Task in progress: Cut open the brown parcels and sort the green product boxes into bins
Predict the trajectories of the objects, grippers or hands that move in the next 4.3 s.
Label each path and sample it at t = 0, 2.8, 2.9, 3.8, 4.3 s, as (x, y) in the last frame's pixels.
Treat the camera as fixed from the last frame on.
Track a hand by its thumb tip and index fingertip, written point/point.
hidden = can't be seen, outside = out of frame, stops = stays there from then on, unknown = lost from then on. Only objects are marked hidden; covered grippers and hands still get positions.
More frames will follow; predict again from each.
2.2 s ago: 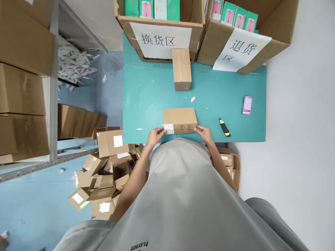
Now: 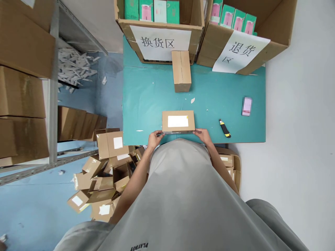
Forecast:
brown parcel with white labels and handwriting: (178, 122) hidden (161, 126) (179, 124) (179, 126)

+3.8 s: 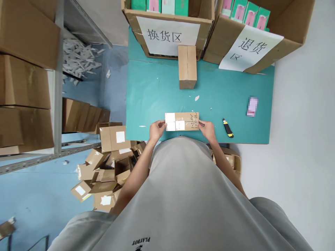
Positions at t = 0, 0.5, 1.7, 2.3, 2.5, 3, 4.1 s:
brown parcel with white labels and handwriting: (182, 121) (182, 124) (181, 114) (180, 120) stops
plain brown taped parcel: (187, 67) (187, 67) (187, 67) (187, 67) (187, 67) (200, 67) (202, 65)
yellow and black utility knife: (228, 128) (228, 128) (228, 128) (228, 128) (228, 128) (228, 128) (207, 116)
left hand: (166, 124)/(166, 122) (168, 134)/(167, 132) (166, 113)/(165, 112) (167, 110)/(164, 102) (178, 86)/(173, 80) (197, 85)/(194, 76) (171, 123)/(168, 113)
right hand: (198, 124)/(195, 121) (194, 134)/(194, 135) (194, 116)/(194, 111) (188, 112)/(194, 105) (185, 82)/(191, 78) (204, 79)/(204, 80) (202, 112)/(203, 112)

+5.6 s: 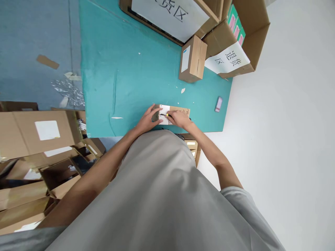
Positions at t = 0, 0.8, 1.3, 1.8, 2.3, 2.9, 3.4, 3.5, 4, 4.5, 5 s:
brown parcel with white labels and handwriting: (174, 115) (175, 115) (178, 116) (171, 115) (181, 115) (188, 116) stops
yellow and black utility knife: (175, 117) (188, 116) (206, 119) (194, 123) (205, 119) (200, 121) (186, 124) (186, 124) (186, 125) (190, 135) (202, 120)
left hand: (163, 121)/(162, 109) (163, 119)/(160, 108) (163, 118)/(159, 107) (151, 114)/(143, 104) (165, 117)/(154, 102) (178, 113)/(175, 110) (177, 113)/(175, 111) (177, 113)/(175, 111) (177, 114)/(176, 112) (177, 113)/(175, 111) (179, 122)/(173, 106)
right hand: (166, 116)/(167, 115) (185, 117)/(184, 117) (197, 119)/(197, 118) (184, 116)/(185, 120) (195, 112)/(193, 115) (195, 119)/(191, 116) (182, 123)/(180, 115) (181, 123)/(179, 116) (182, 125)/(181, 117) (186, 134)/(181, 126) (195, 118)/(195, 113)

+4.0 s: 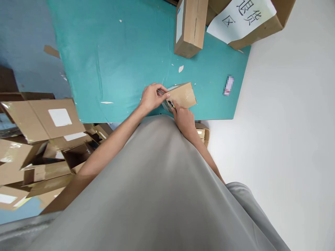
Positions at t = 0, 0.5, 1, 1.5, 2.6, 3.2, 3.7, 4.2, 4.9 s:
yellow and black utility knife: (174, 108) (179, 120) (196, 102) (194, 109) (196, 109) (195, 106) (194, 114) (194, 107) (198, 111)
left hand: (168, 96)/(167, 93) (168, 95)/(166, 92) (171, 106)/(164, 86) (169, 102)/(168, 87) (188, 111)/(195, 104) (188, 112)/(196, 103) (186, 111)/(193, 104) (185, 111)/(192, 104) (178, 111)/(186, 101)
right hand: (173, 109)/(173, 100) (178, 120)/(174, 110) (192, 101)/(193, 95) (192, 108)/(190, 103) (196, 109)/(195, 101) (196, 106)/(196, 100) (195, 114)/(195, 108) (195, 107)/(196, 99) (198, 109)/(195, 107)

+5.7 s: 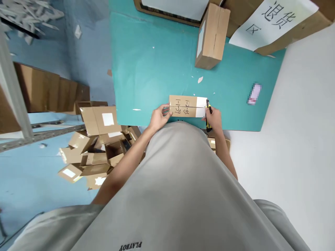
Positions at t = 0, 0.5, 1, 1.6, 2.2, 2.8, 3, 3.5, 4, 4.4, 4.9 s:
yellow and black utility knife: (208, 116) (200, 110) (188, 106) (207, 113) (223, 118) (214, 111) (207, 110) (192, 112) (183, 113) stops
left hand: (174, 111)/(171, 107) (175, 110)/(178, 100) (175, 110)/(178, 100) (174, 110)/(177, 100) (169, 109)/(170, 99) (176, 112)/(175, 103) (175, 101)/(175, 98) (179, 100)/(179, 96) stops
right hand: (206, 109)/(204, 113) (198, 109)/(197, 104) (185, 107)/(184, 105) unknown

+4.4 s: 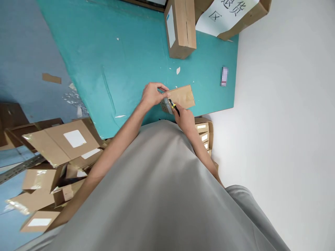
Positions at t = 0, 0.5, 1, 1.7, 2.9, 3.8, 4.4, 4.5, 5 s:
brown parcel with white labels and handwriting: (179, 98) (179, 98) (180, 100) (180, 99) (181, 101) (181, 100) (176, 102) (172, 105) (158, 106)
yellow and black utility knife: (175, 108) (173, 106) (177, 115) (208, 100) (212, 100) (204, 103) (207, 106) (204, 103) (210, 98)
left hand: (169, 95)/(168, 92) (170, 94)/(168, 91) (169, 96)/(169, 93) (174, 108)/(165, 90) (188, 104)/(188, 102) (190, 113)/(191, 102) (184, 115)/(182, 99) (177, 116)/(174, 101) (146, 112)/(138, 104)
right hand: (174, 109)/(174, 102) (173, 107)/(173, 102) (176, 116)/(176, 113) (196, 101)/(194, 98) (194, 105)/(190, 101) (193, 106)/(191, 107) (201, 106)/(200, 105) (197, 105)/(198, 103) (175, 97)/(172, 102)

